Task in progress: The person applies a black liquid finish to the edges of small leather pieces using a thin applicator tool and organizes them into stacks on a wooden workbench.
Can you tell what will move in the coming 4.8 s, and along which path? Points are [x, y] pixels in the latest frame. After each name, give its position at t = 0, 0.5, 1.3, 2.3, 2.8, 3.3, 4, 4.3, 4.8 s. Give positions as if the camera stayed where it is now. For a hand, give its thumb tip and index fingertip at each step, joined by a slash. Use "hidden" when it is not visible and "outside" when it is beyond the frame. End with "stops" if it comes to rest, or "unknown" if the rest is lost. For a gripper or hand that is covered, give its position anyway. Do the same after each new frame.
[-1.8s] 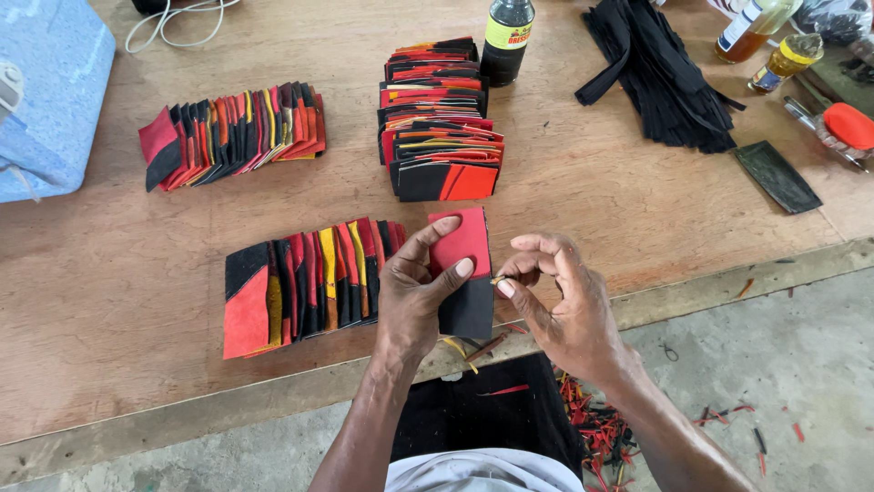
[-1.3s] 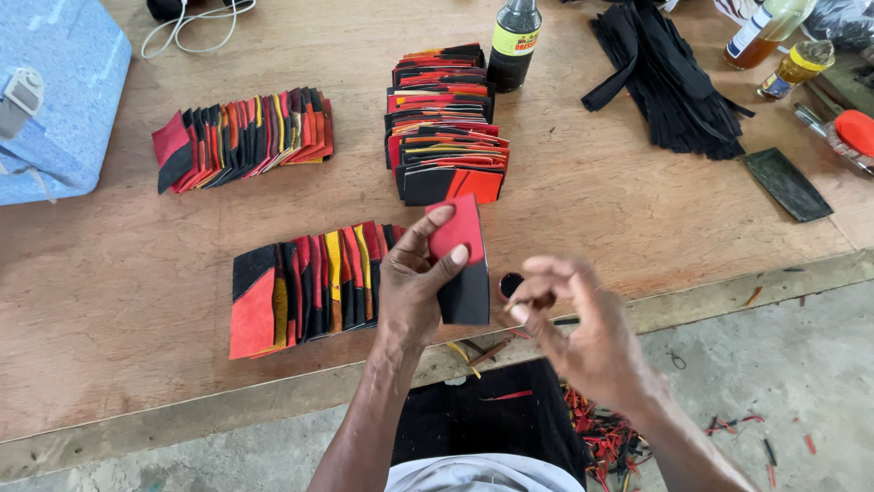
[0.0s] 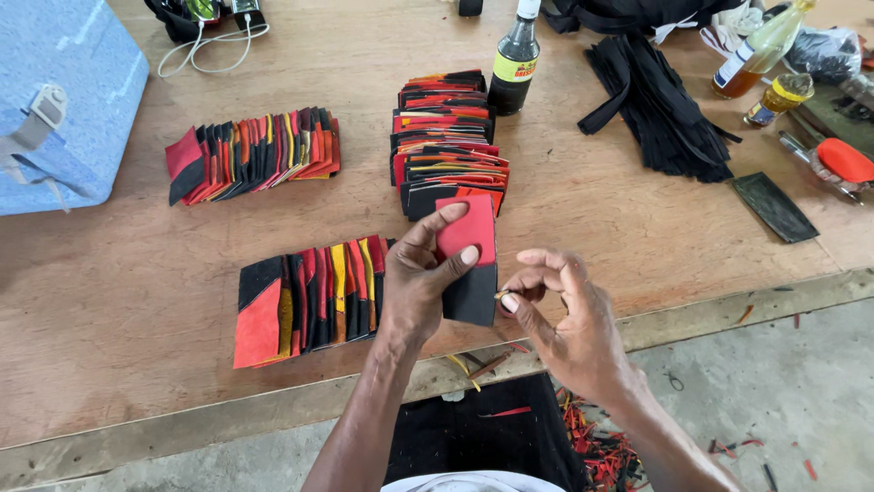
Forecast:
thin applicator tool: [504, 294] [556, 266] [574, 250] [603, 248] [557, 264] [613, 252] [560, 264] [566, 274] [542, 269]
crimson and black leather piece: [468, 261] [484, 211] [471, 332] [531, 250] [194, 318] [204, 305] [237, 299] [254, 305] [254, 305]
left hand: [478, 256]/[465, 211] [487, 210]/[473, 159] [465, 325]/[433, 278] [519, 277]/[513, 262] [198, 346]/[191, 305] [188, 358]/[213, 291] [186, 363]/[245, 296] [209, 279]/[220, 240] [433, 193]/[422, 172]
right hand: [506, 298]/[527, 255] [557, 271]/[578, 239] [579, 251]/[589, 226] [613, 261]/[621, 227] [569, 269]/[580, 250] [624, 265]/[623, 252] [572, 271]/[578, 250] [569, 279]/[579, 248] [544, 271]/[551, 242]

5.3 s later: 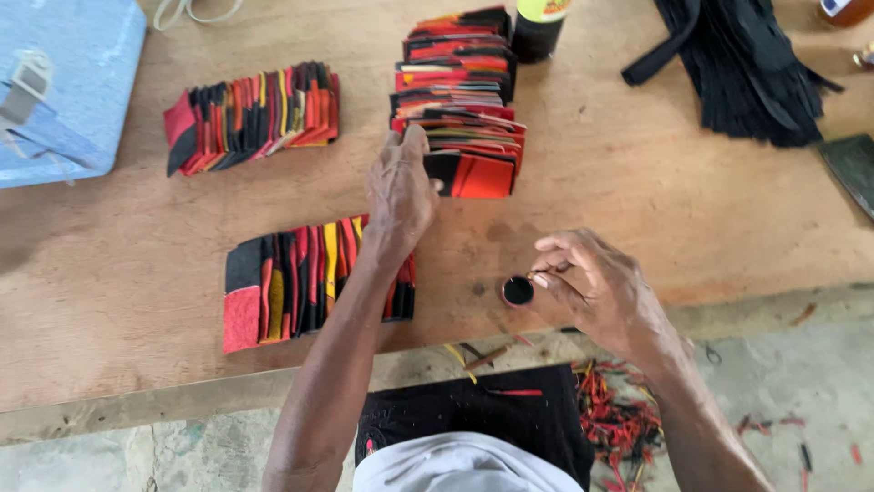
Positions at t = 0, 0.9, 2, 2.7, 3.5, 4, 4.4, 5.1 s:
thin applicator tool: [535, 275] [522, 296] [536, 288] [541, 284] [566, 263] [550, 254] [551, 248] [543, 263]
bright red and black leather piece: [467, 176] [399, 271] [492, 203] [481, 201] [453, 240] [488, 300] [497, 305] [501, 263]
left hand: [433, 174]/[421, 149] [384, 243]/[372, 212] [478, 180]/[480, 154] [463, 184]/[482, 148] [451, 228]/[446, 187] [493, 287]/[493, 260] [505, 295]/[507, 261] [508, 250]/[505, 214]
right hand: [540, 280]/[544, 245] [526, 298]/[523, 265] [540, 298]/[543, 261] [547, 294]/[549, 256] [564, 269]/[593, 230] [553, 261]/[586, 216] [555, 257]/[589, 211] [545, 269]/[577, 224]

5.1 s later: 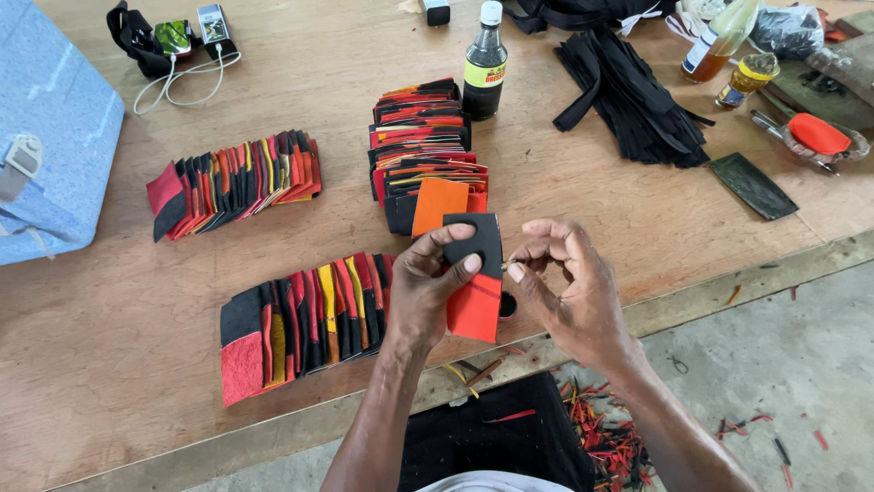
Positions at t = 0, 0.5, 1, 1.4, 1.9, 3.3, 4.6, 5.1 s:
thin applicator tool: [509, 265] [511, 284] [520, 285] [509, 282] [508, 275] [517, 265] [510, 282] [524, 271]
bright red and black leather piece: [474, 277] [474, 240] [331, 259] [187, 344] [174, 340] [144, 363] [224, 337] [224, 337]
orange and black leather piece: [437, 212] [437, 212] [437, 212] [437, 212] [437, 212] [437, 212] [437, 212] [447, 231]
left hand: [479, 261]/[471, 233] [475, 224]/[463, 199] [329, 257]/[303, 220] [190, 332]/[168, 303] [181, 335]/[153, 300] [146, 345]/[125, 320] [417, 239]/[390, 225] [453, 239]/[419, 225]
right hand: [512, 269]/[530, 229] [515, 285]/[530, 244] [526, 289]/[540, 247] [516, 285]/[530, 249] [515, 279]/[532, 248] [523, 270]/[541, 242] [514, 286]/[526, 249] [526, 276]/[539, 242]

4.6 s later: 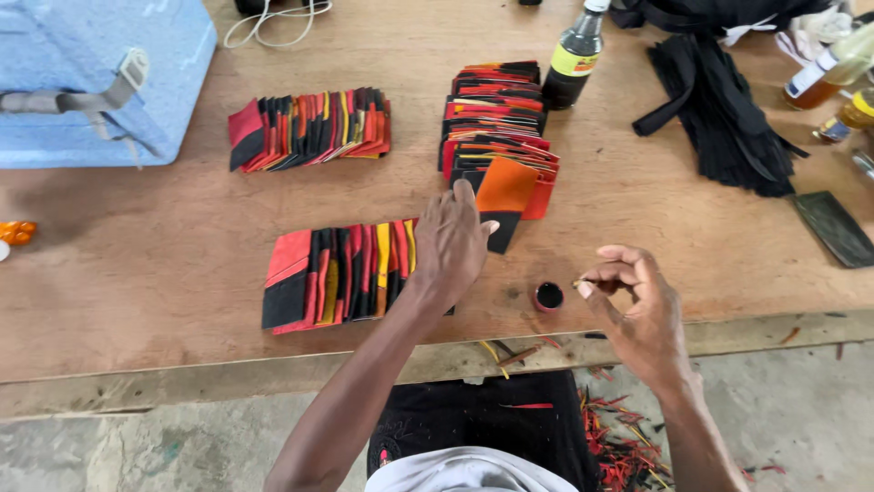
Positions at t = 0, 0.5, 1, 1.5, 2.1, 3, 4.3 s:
thin applicator tool: [580, 283] [598, 275] [624, 248] [609, 208] [605, 205] [581, 239] [575, 265]
orange and black leather piece: [501, 204] [523, 219] [531, 223] [541, 259] [546, 263] [537, 225] [245, 280]
left hand: [489, 223]/[466, 203] [521, 230]/[491, 210] [517, 211]/[526, 188] [555, 266]/[548, 228] [557, 273]/[552, 230] [547, 233]/[537, 188] [239, 287]/[233, 279]
right hand: [584, 287]/[605, 253] [600, 280]/[620, 248] [627, 253]/[653, 219] [612, 216]/[641, 173] [607, 211]/[637, 172] [584, 243]/[613, 201] [582, 270]/[609, 246]

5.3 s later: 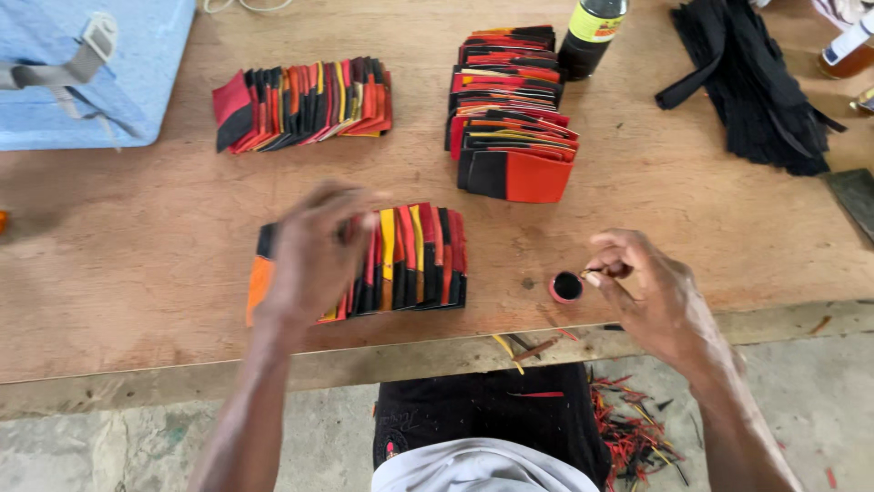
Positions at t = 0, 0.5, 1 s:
left hand: [365, 223]/[374, 206] [473, 171]/[490, 137] [471, 173]/[492, 145]
right hand: [591, 276]/[600, 235] [582, 278]/[574, 243] [581, 276]/[575, 240]

